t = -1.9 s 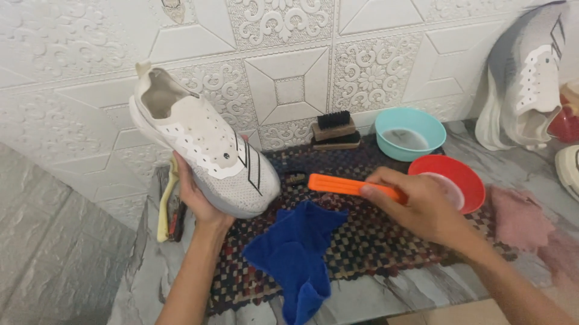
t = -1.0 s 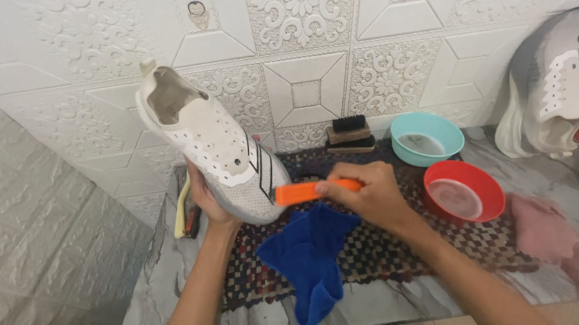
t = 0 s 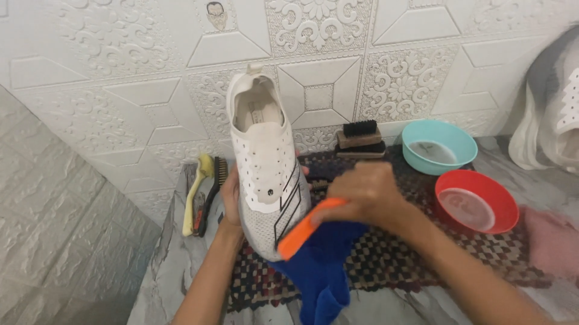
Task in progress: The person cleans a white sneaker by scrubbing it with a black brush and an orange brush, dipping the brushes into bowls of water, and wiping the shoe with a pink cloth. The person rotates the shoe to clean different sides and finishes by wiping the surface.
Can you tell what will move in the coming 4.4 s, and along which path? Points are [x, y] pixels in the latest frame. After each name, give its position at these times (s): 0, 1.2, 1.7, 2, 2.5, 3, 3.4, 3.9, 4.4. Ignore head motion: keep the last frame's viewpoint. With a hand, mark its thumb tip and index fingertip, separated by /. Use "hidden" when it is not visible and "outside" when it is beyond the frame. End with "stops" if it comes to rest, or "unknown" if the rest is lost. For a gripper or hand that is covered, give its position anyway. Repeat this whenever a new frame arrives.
white sneaker with black stripes: [268, 165] [247, 149] [240, 145] [236, 143] [251, 146] [262, 151] [252, 150] [247, 151] [251, 155]
orange brush: [321, 209] [340, 156] [350, 152] [353, 143] [324, 198] [327, 196] [335, 185] [358, 160] [331, 214]
left hand: [243, 162]/[283, 145] [228, 159]/[234, 131] [227, 160]/[230, 134] [220, 159]/[227, 133] [230, 158]/[234, 134] [236, 159]/[244, 133] [226, 159]/[239, 133] [221, 156]/[239, 131] [218, 159]/[241, 135]
right hand: [309, 224]/[340, 206] [329, 157]/[354, 154] [334, 144]/[364, 151] [345, 136]/[373, 143] [304, 195]/[334, 192] [308, 196]/[339, 189] [316, 187]/[347, 182] [348, 153]/[376, 156] [311, 219]/[342, 209]

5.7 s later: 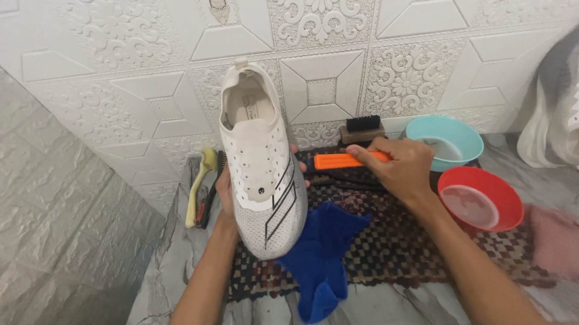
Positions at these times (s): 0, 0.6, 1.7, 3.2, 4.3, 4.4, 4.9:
white sneaker with black stripes: [260, 161] [271, 158] [250, 140] [241, 137] [211, 137] [210, 137] [229, 132]
orange brush: [360, 159] [364, 147] [344, 153] [343, 169] stops
pink cloth: [555, 242] [555, 242] [555, 242] [512, 213] [314, 175] [287, 183] [281, 180]
left hand: [231, 151]/[291, 141] [238, 154]/[270, 141] [224, 144]/[245, 132] [221, 152]/[236, 133] [189, 146]/[197, 117] [195, 153]/[201, 126] [210, 146]/[222, 126]
right hand: [349, 148]/[372, 159] [358, 137]/[384, 146] [356, 164]/[355, 153] [538, 173]/[518, 184] [308, 164]/[313, 141] [276, 206]/[278, 166] [270, 205]/[268, 204]

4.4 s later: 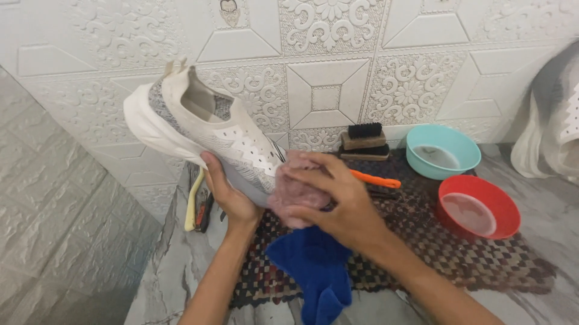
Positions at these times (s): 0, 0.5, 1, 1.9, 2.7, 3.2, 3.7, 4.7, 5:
white sneaker with black stripes: [220, 140] [238, 136] [215, 140] [218, 145] [246, 151] [222, 143] [251, 155] [247, 142] [258, 143]
pink cloth: [297, 188] [291, 185] [333, 160] [305, 185] [322, 177] [293, 220] [355, 180] [317, 202] [272, 214]
left hand: [205, 156]/[210, 129] [220, 150]/[230, 130] [183, 153]/[197, 120] [189, 157]/[218, 117] [215, 151]/[235, 117] [190, 151]/[234, 118] [223, 157]/[254, 131] [221, 137]/[241, 122] [241, 143]/[257, 129]
right hand: [285, 211]/[288, 171] [279, 210]/[277, 209] [343, 153]/[338, 141] [305, 204]/[291, 165] [319, 189]/[305, 158] [304, 229]/[290, 219] [355, 177]/[346, 158] [331, 214]/[314, 199] [283, 223]/[272, 215]

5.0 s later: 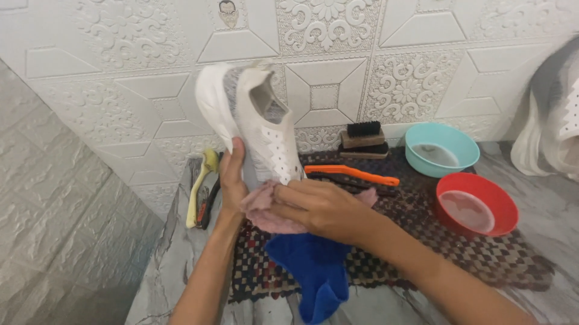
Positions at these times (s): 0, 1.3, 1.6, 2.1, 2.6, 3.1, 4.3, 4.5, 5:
white sneaker with black stripes: [257, 140] [252, 139] [246, 138] [244, 142] [249, 144] [255, 152] [251, 157] [249, 159] [251, 154]
pink cloth: [269, 209] [277, 212] [316, 170] [305, 190] [312, 183] [325, 170] [524, 232] [547, 239] [547, 239]
left hand: [240, 140]/[256, 127] [230, 143]/[239, 125] [225, 142]/[229, 120] [222, 144]/[229, 120] [224, 142]/[237, 121] [215, 145]/[246, 124] [221, 155]/[280, 141] [219, 155]/[269, 136] [216, 149]/[266, 130]
right hand: [279, 218]/[269, 211] [282, 229]/[273, 218] [321, 192]/[312, 173] [316, 205]/[311, 187] [321, 192]/[311, 180] [342, 178]/[320, 163] [498, 249]/[496, 224] [513, 222]/[506, 210] [514, 223]/[507, 210]

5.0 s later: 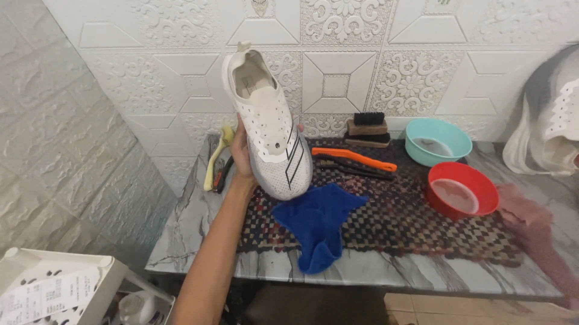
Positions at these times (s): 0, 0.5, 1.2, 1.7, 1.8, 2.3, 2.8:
white sneaker with black stripes: [269, 124] [270, 130] [274, 131] [279, 130] [277, 131] [282, 132] [290, 140]
orange brush: [354, 156] [354, 156] [354, 156] [354, 156] [350, 156] [353, 152] [433, 123]
left hand: [241, 116]/[283, 105] [245, 118]/[286, 111] [249, 119]/[273, 108] [253, 115]/[270, 114] [252, 113]/[269, 117] [269, 110]/[275, 115] [278, 121]/[277, 111]
right hand: [499, 214]/[494, 203] [502, 212]/[499, 199] [498, 215]/[499, 203] [357, 203]/[353, 191] [367, 171]/[368, 160] [362, 153]/[366, 151] [439, 121]/[455, 124]

